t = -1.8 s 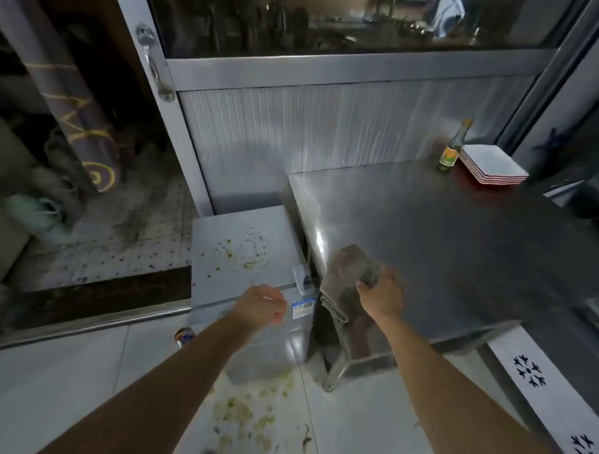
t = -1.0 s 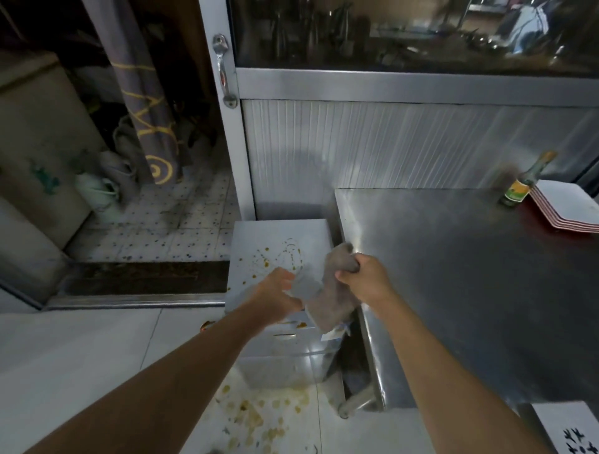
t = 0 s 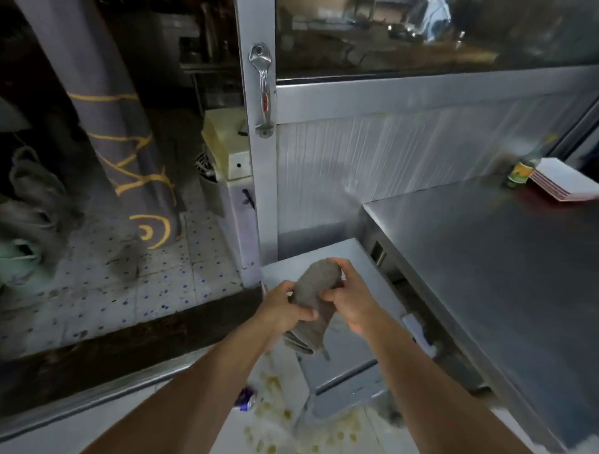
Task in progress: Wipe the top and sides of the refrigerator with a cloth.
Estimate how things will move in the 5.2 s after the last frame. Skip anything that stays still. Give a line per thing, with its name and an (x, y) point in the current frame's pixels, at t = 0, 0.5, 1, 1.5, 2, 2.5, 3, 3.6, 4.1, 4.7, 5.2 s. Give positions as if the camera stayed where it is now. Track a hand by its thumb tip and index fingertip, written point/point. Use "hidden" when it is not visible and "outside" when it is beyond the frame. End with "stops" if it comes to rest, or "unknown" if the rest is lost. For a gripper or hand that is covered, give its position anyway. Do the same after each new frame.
gray-brown cleaning cloth: (314, 300) (325, 311) (339, 276) (349, 262) (358, 259) (347, 244) (345, 244) (381, 274) (385, 293) (395, 308) (408, 327)
left hand: (319, 316)/(308, 293) (281, 290)/(284, 275) (296, 272)/(298, 259) (308, 263)/(319, 248) (326, 257)/(331, 244) (321, 255)/(328, 247) (321, 252)/(326, 241) (324, 256)/(329, 240) (339, 277)/(357, 265) (348, 292)/(375, 288) (348, 293)/(374, 291)
right hand: (321, 296)/(322, 265) (338, 301)/(353, 287) (350, 265)/(364, 250) (335, 265)/(354, 254) (340, 262)/(356, 251) (337, 247)/(342, 239) (337, 250)/(343, 238) (371, 270)/(387, 266) (369, 289)/(391, 285) (379, 310)/(400, 304) (395, 327)/(423, 326)

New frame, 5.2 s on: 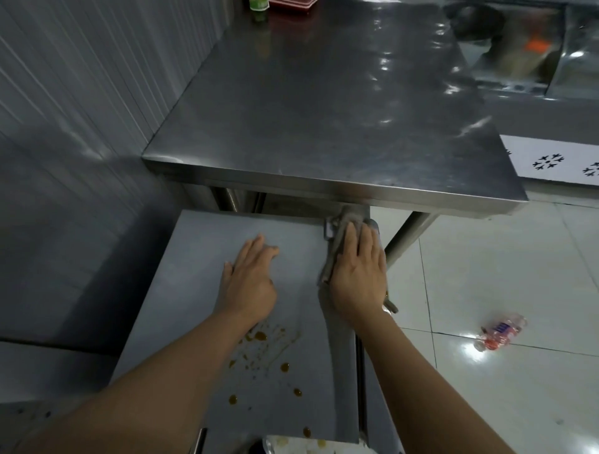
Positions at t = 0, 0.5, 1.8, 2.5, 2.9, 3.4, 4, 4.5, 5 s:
gray-brown cleaning cloth: (343, 239) (368, 270) (319, 267) (222, 322) (177, 334) (157, 327) (122, 330) (102, 383) (293, 383)
left hand: (254, 277)/(274, 242) (262, 273)/(272, 239) (214, 322)/(222, 281) (148, 359)/(172, 307) (150, 360)/(149, 308) (134, 386)/(114, 333) (86, 428)/(67, 370) (64, 447)/(54, 386) (167, 402)/(171, 348)
right hand: (334, 254)/(352, 222) (361, 283)/(383, 256) (310, 287)/(308, 255) (226, 364)/(214, 324) (182, 381)/(174, 343) (159, 363)/(153, 328) (120, 354)/(125, 341) (104, 433)/(107, 393) (276, 436)/(293, 368)

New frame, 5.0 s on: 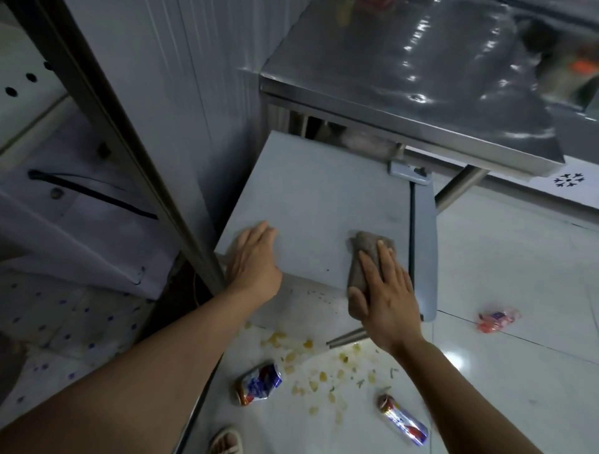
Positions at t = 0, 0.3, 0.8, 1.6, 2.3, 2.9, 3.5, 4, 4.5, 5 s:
gray-brown cleaning cloth: (367, 255) (309, 223) (420, 241) (428, 187) (437, 274) (354, 268) (358, 264) (226, 238) (222, 240) (230, 275)
left hand: (267, 254)/(271, 219) (266, 257)/(272, 221) (338, 261)/(349, 231) (363, 240)/(374, 213) (354, 251)/(367, 226) (248, 266)/(264, 240) (223, 271)/(223, 231) (210, 276)/(207, 236) (198, 271)/(183, 247) (204, 290)/(196, 278)
right hand: (353, 283)/(363, 250) (292, 244)/(299, 217) (403, 255)/(416, 233) (413, 198)/(422, 184) (417, 284)/(438, 264) (341, 300)/(350, 268) (346, 295)/(353, 261) (229, 261)/(232, 227) (228, 269)/(215, 242) (239, 298)/(225, 281)

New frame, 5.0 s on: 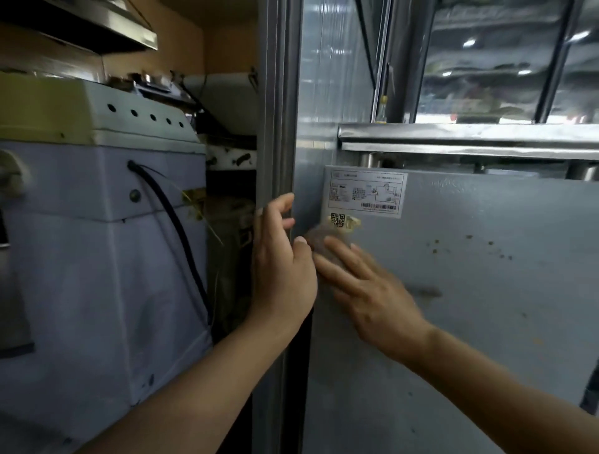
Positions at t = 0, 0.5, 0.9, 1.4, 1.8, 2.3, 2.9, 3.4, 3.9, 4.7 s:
gray-brown cleaning cloth: (328, 243) (351, 203) (462, 170) (546, 182) (560, 261) outside outside (544, 354) (432, 339) (364, 279)
left hand: (297, 236)/(297, 194) (326, 238)/(312, 193) (348, 262)/(317, 202) (434, 230)/(452, 150) (468, 225)/(473, 176) (469, 220)/(472, 172) (456, 295)/(481, 230) (425, 333)/(451, 272) (380, 341)/(378, 270) (326, 338)/(305, 284)
right hand: (339, 289)/(315, 266) (368, 253)/(349, 211) (470, 213)/(458, 164) (536, 230)/(552, 168) (527, 300)/(565, 248) outside (594, 384)/outside (513, 391)/(537, 348) (436, 384)/(424, 340) (373, 320)/(357, 277)

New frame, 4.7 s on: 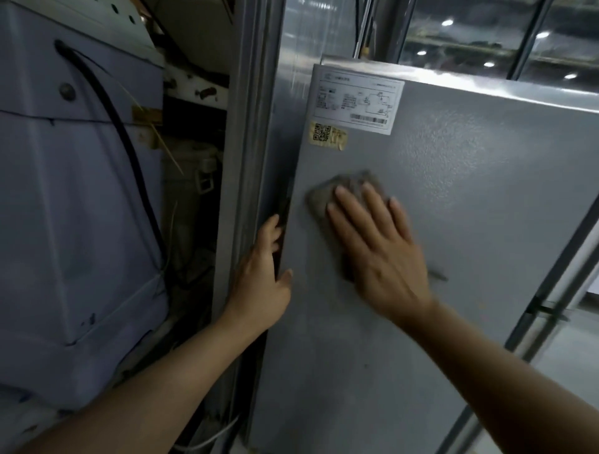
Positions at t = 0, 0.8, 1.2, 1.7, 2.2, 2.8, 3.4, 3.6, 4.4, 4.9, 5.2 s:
gray-brown cleaning cloth: (342, 202) (288, 226) (281, 290) (339, 324) (379, 345) (444, 336) (507, 326) (506, 329) (446, 409) (399, 383) (392, 352)
left hand: (295, 265)/(277, 208) (252, 308)/(244, 264) (250, 321)/(247, 277) (302, 323)/(273, 271) (326, 321)/(266, 278) (336, 327)/(280, 281) (369, 358)/(388, 291) (379, 364)/(418, 308) (350, 399)/(388, 349) (331, 390)/(371, 342) (308, 393)/(332, 329)
right hand: (346, 245)/(334, 198) (288, 266)/(273, 237) (308, 320)/(277, 290) (361, 355)/(331, 323) (408, 388)/(376, 348) (457, 372)/(448, 333) (507, 358)/(531, 319) (503, 362)/(522, 326) (439, 445)/(453, 403) (390, 413)/(397, 378) (391, 378)/(393, 344)

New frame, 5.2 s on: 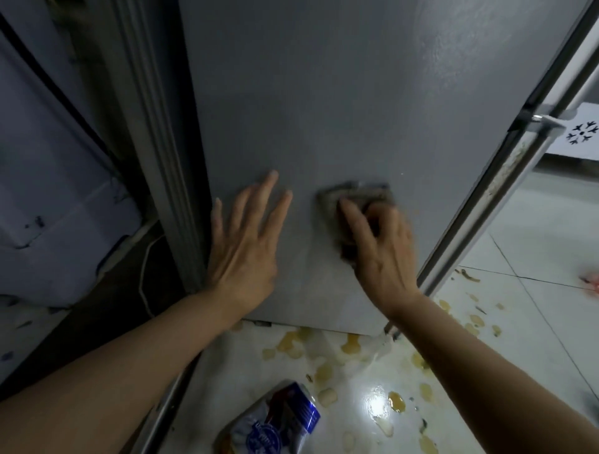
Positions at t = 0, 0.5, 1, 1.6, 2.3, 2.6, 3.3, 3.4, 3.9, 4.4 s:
gray-brown cleaning cloth: (352, 208) (290, 227) (255, 227) (214, 219) (236, 271) (261, 277) (307, 298) (317, 288) (355, 310) (371, 311)
left hand: (265, 257)/(281, 189) (238, 239)/(204, 179) (231, 251)/(212, 198) (212, 275)/(198, 230) (218, 298)/(216, 253) (229, 298)/(221, 252) (236, 298)/(222, 251) (236, 298)/(222, 251) (243, 296)/(221, 251) (249, 302)/(224, 258)
right hand: (353, 235)/(352, 197) (307, 245)/(282, 218) (269, 241)/(247, 220) (229, 230)/(210, 212) (251, 281)/(226, 267) (278, 295)/(257, 276) (329, 312)/(307, 297) (339, 296)/(319, 280) (377, 322)/(364, 311) (389, 333)/(375, 310)

